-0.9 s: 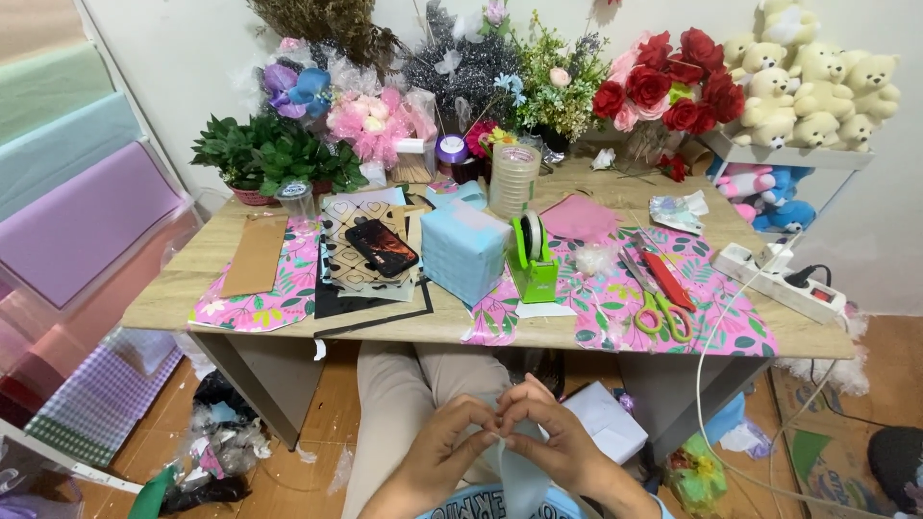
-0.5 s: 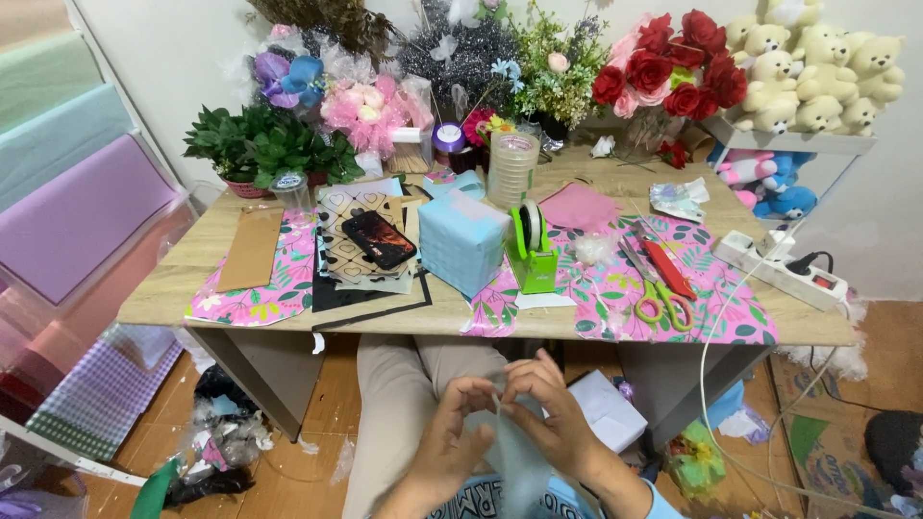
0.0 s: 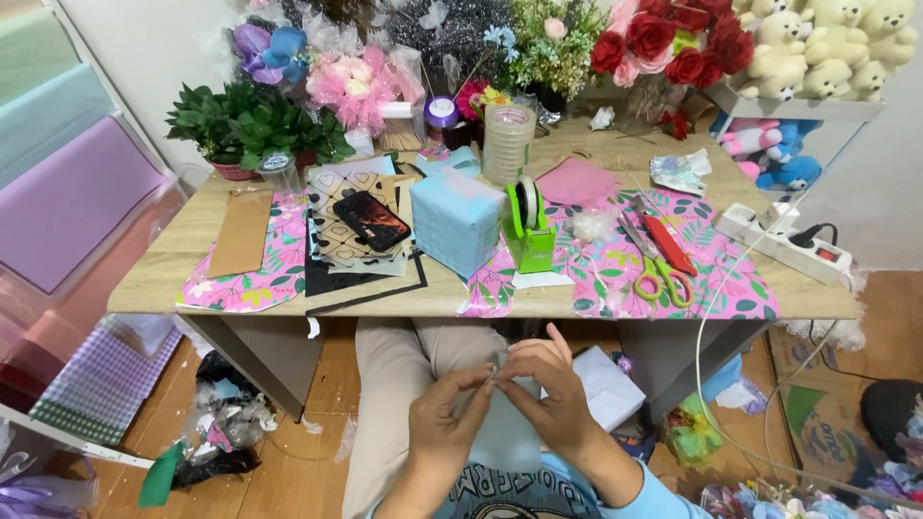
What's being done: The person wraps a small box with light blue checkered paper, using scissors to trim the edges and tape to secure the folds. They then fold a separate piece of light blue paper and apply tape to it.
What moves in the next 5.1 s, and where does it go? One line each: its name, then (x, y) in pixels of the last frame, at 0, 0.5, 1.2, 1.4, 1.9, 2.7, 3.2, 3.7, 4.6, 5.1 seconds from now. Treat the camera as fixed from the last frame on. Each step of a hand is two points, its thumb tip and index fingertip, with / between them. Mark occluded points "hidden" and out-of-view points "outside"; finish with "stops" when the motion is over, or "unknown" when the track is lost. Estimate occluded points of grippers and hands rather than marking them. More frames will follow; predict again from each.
light blue paper sheet: (503, 430) (505, 432) (511, 442) (513, 444) (526, 447) (478, 412) (462, 403) (441, 403) (407, 378) (446, 386)
left hand: (490, 387)/(492, 376) (481, 388)/(494, 362) (489, 391)/(492, 389) (488, 395)/(491, 394) (490, 389)/(493, 395) (447, 366)/(447, 372) (425, 368)/(434, 372) (404, 354)/(415, 361) (339, 337)/(348, 335) (372, 350)/(377, 352)
right hand: (499, 381)/(501, 381) (506, 383)/(507, 385) (500, 397)/(497, 386) (503, 397)/(502, 395) (509, 400)/(512, 411) (564, 381)/(566, 386) (586, 217)/(592, 224) (595, 195)/(614, 187) (461, 329)/(455, 322) (489, 342)/(489, 343)

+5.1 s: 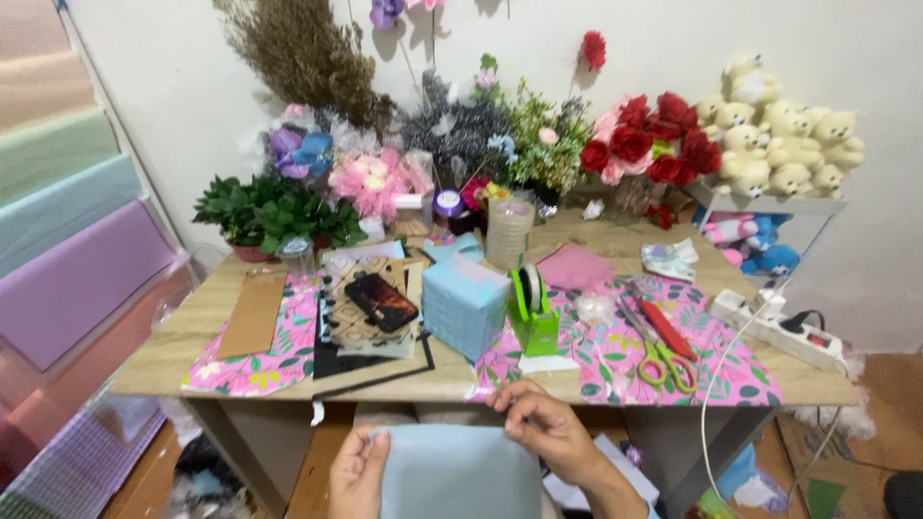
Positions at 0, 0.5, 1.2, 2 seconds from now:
light blue paper sheet: (459, 476) (457, 486) (449, 496) (438, 492)
right hand: (508, 427)/(508, 429) (609, 308)/(608, 306) (592, 301)/(599, 308) (586, 302)/(604, 288)

